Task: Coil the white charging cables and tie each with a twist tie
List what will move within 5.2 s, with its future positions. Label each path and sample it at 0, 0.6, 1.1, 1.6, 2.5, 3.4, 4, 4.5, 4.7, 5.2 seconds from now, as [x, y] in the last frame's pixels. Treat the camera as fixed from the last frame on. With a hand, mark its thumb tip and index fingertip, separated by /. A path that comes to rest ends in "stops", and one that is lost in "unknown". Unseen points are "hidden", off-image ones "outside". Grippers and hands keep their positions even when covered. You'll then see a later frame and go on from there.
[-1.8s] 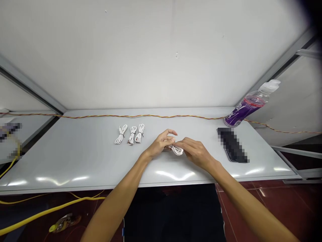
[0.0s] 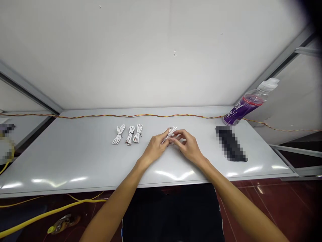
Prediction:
white charging cable: [171, 133] [173, 133] [173, 133] [170, 134] [169, 137] [171, 140] [168, 140] [166, 139] [168, 141] [165, 139]
left hand: [171, 139]/[172, 129] [167, 139]/[172, 128] [169, 139]/[173, 129] [170, 138]/[170, 129] [165, 135]/[172, 135] [167, 140]/[172, 140] [171, 139]/[171, 132] [169, 137]/[166, 129] [168, 136]/[167, 131] [140, 130]/[136, 122]
right hand: [173, 139]/[174, 135] [172, 137]/[170, 139] [173, 137]/[171, 138] [173, 137]/[172, 140] [173, 137]/[172, 140] [175, 140]/[174, 143] [173, 142]/[171, 144] [171, 143]/[171, 141] [170, 140]/[170, 142] [166, 137]/[170, 141]

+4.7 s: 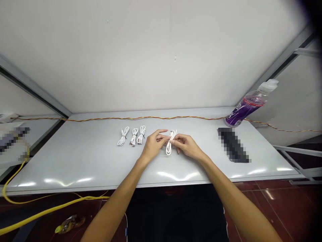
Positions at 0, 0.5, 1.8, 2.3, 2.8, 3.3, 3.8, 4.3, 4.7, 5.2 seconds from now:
white charging cable: [171, 142] [168, 140] [174, 131] [174, 127] [172, 119] stops
white charging cable: [123, 136] [120, 137] [152, 132] [149, 132] [148, 129] [156, 129] [157, 131] stops
white charging cable: [134, 137] [133, 130] [159, 135] [159, 134] [162, 123] [162, 119] stops
white charging cable: [141, 134] [143, 132] [168, 133] [167, 129] [167, 122] stops
black twist tie: [124, 136] [124, 136] [124, 136] [137, 133] [150, 129] [157, 129] [158, 131] [157, 131] [158, 132] [159, 134]
left hand: [171, 137]/[170, 132] [143, 131]/[140, 124] [149, 123]/[145, 123] [149, 130]/[147, 133] [149, 126]/[147, 131] [156, 128]/[158, 128] [156, 130]/[160, 128] [158, 132]/[162, 126] [158, 132]/[162, 128] [159, 133]/[163, 129]
right hand: [172, 141]/[173, 143] [169, 138]/[172, 142] [183, 125]/[183, 128] [155, 143]/[157, 130] [161, 130]/[160, 122] [161, 133]/[161, 130] [162, 132]/[161, 135] [162, 134]/[160, 131] [163, 134]/[159, 132] [161, 135]/[161, 135]

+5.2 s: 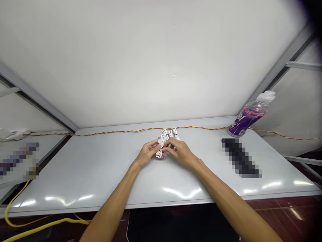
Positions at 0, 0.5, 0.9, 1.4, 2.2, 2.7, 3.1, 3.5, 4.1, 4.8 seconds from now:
white charging cable: [161, 145] [162, 145] [161, 141] [162, 140] [162, 144] [162, 145] [161, 146] [161, 141] [162, 142] [167, 152]
black twist tie: [162, 148] hidden hidden hidden hidden hidden [163, 146] hidden hidden [177, 132]
left hand: [162, 146]/[166, 142] [162, 146]/[163, 142] [160, 144]/[161, 139] [162, 146]/[162, 142] [161, 144]/[163, 140] [163, 145]/[163, 141] [161, 143]/[163, 141] [161, 142]/[159, 136] [162, 144]/[162, 137] [166, 151]/[167, 140]
right hand: [164, 149]/[165, 148] [165, 149]/[166, 148] [164, 147]/[163, 144] [164, 146]/[166, 147] [167, 143]/[165, 144] [166, 146]/[166, 146] [172, 147]/[164, 149] [169, 142]/[166, 139] [168, 143]/[167, 144] [179, 133]/[178, 135]

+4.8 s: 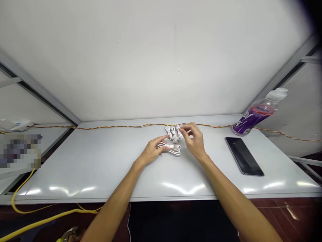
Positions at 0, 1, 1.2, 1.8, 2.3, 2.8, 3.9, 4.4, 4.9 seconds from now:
white charging cable: [170, 148] [165, 140] [165, 141] [166, 140] [169, 139] [164, 146] [164, 139] [165, 142] [165, 142]
black twist tie: [181, 128] [205, 129] [202, 133] [193, 140] hidden hidden [193, 140] stops
left hand: [169, 147]/[170, 136] [158, 134]/[160, 133] [158, 134]/[160, 133] [159, 134]/[160, 133] [161, 135]/[160, 136] [144, 128]/[146, 132] [105, 129]/[109, 129] unknown
right hand: [182, 129]/[181, 131] [202, 128]/[200, 125] [202, 134]/[201, 132] [190, 138]/[190, 140] [176, 139]/[174, 141] [189, 126]/[188, 134] [241, 123]/[231, 131] [208, 141]/[204, 148] [204, 155]/[205, 155]

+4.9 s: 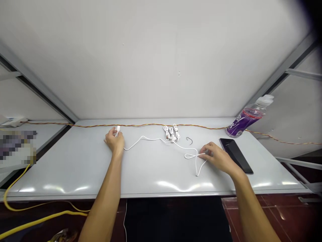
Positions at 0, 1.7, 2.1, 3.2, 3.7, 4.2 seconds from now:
white charging cable: [164, 141] [171, 160] [175, 157] [170, 160] [165, 164] [167, 166]
left hand: [121, 132]/[117, 128] [152, 134]/[155, 135] [134, 135]/[130, 136] [130, 132]/[131, 132] [132, 130]/[134, 131] [134, 130]/[136, 131]

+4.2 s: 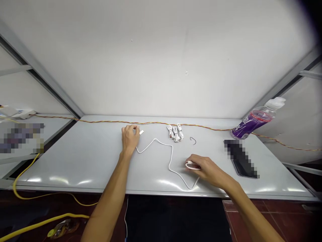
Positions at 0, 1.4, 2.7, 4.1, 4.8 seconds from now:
white charging cable: [170, 165] [175, 150] [187, 148] [192, 146] [179, 148]
left hand: [138, 127]/[140, 128] [142, 128]/[143, 130] [176, 148]/[174, 147] [172, 150]/[169, 151] [171, 138]/[169, 140]
right hand: [188, 168]/[188, 169] [204, 146]/[202, 155] [200, 148]/[196, 146] [186, 137]/[184, 139] [177, 143]/[169, 143]

